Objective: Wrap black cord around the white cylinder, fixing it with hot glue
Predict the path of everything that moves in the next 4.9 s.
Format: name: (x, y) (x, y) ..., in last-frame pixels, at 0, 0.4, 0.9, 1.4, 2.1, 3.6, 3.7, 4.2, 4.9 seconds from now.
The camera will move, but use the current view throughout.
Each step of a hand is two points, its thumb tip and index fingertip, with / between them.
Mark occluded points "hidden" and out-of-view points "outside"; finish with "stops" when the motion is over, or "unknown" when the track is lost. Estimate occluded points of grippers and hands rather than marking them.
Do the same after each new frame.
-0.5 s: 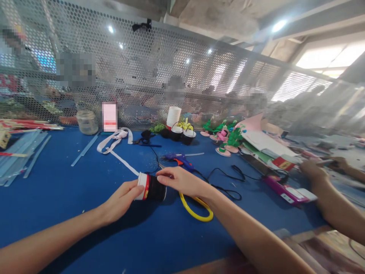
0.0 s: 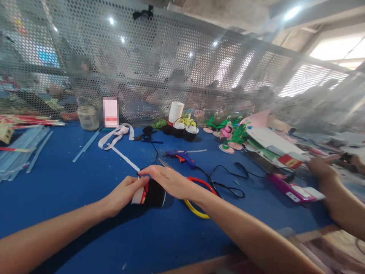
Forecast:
white cylinder with black wrap and red band: (149, 193) (150, 194) (150, 189) (145, 186) (143, 187) (143, 187) stops
blue hot glue gun: (182, 157) (182, 157) (179, 155) (182, 159) (172, 184) (172, 190) (174, 186) stops
black cord: (155, 155) (154, 163) (155, 156) stops
left hand: (151, 178)/(145, 195) (151, 179)/(145, 197) (151, 179)/(139, 193) (144, 172)/(138, 189) (142, 170)/(138, 188) (142, 173)/(136, 194) (143, 174)/(136, 194) (143, 175)/(135, 195) (143, 177)/(135, 196)
right hand: (148, 166)/(138, 174) (153, 142)/(151, 152) (184, 161)/(184, 160) (178, 169)/(178, 171) (170, 192)/(171, 193) (173, 194)/(177, 200) (173, 194)/(176, 198) (173, 194)/(173, 196) (174, 192)/(174, 193)

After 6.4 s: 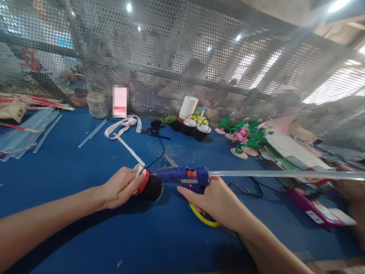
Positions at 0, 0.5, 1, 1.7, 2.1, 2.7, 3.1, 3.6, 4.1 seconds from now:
blue hot glue gun: (185, 177) (184, 184) (183, 188) (185, 184) (185, 173) (185, 177) (184, 187) (194, 149) (186, 153)
right hand: (179, 187)/(188, 196) (178, 191)/(182, 195) (179, 194)/(183, 201) (179, 193)/(185, 199) (179, 185)/(187, 193) (180, 188)/(189, 197) (179, 196)/(185, 202) (192, 154)/(197, 160) (182, 150)/(187, 159)

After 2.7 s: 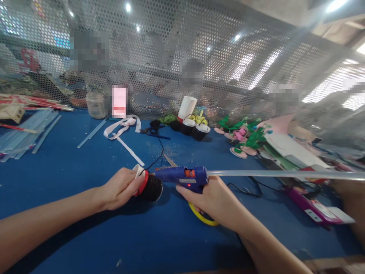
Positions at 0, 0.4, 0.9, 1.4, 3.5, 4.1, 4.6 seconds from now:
white cylinder with black wrap and red band: (148, 186) (147, 184) (148, 186) (147, 186) hidden (146, 177) (150, 172)
blue hot glue gun: (185, 177) (183, 186) (194, 148) (185, 152) (192, 156) stops
black cord: (163, 150) (163, 150) (163, 150) (163, 150) (155, 152) (150, 146) (147, 147)
right hand: (179, 188)/(188, 197) (178, 196)/(184, 202) (192, 154)/(196, 160) (182, 149)/(186, 159) (149, 166)/(152, 174) (153, 167)/(148, 163) (155, 173)/(152, 168)

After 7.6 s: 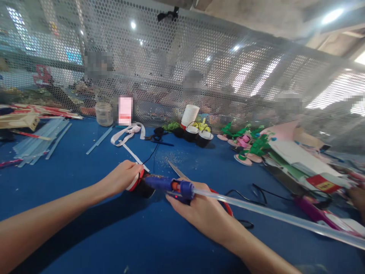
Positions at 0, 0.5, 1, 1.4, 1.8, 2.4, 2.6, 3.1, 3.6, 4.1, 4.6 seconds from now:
blue hot glue gun: (172, 186) (171, 191) (173, 191) (173, 192) (170, 195) (174, 187) (176, 183) (177, 182) (177, 182) (179, 177) (179, 179)
right hand: (172, 193)/(176, 201) (173, 199)/(171, 202) (175, 198)/(174, 205) (176, 196)/(178, 205) (175, 199)/(177, 206) (175, 195)/(182, 203) (176, 192)/(183, 203) (177, 192)/(181, 201) (178, 191)/(185, 200) (177, 187)/(180, 195) (178, 188)/(183, 198)

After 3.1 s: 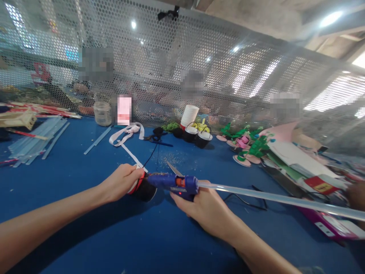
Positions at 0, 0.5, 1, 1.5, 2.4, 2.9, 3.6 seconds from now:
blue hot glue gun: (176, 183) (176, 184) (177, 179) (177, 181) (169, 200) (169, 201) (180, 175)
right hand: (176, 193)/(180, 203) (176, 193)/(184, 202) (176, 188)/(179, 196) (176, 190)/(182, 200) (176, 205)/(176, 212) (174, 206)/(171, 209) (176, 188)/(185, 198)

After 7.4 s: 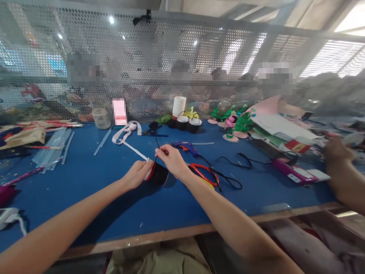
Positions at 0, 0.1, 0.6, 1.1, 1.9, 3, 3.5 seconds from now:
white cylinder with black wrap and red band: (156, 174) (158, 174) (156, 176) (158, 180) (158, 180) (149, 167) (149, 173)
left hand: (155, 160)/(147, 173) (155, 161)/(148, 175) (154, 162)/(149, 175) (156, 164)/(150, 180) (154, 167)/(145, 182) (144, 154)/(147, 166) (149, 159)/(149, 171)
right hand: (155, 149)/(157, 154) (156, 151)/(158, 156) (159, 150)/(161, 155) (158, 152)/(161, 157) (155, 160)/(159, 166) (150, 176)/(150, 159) (171, 138)/(172, 143)

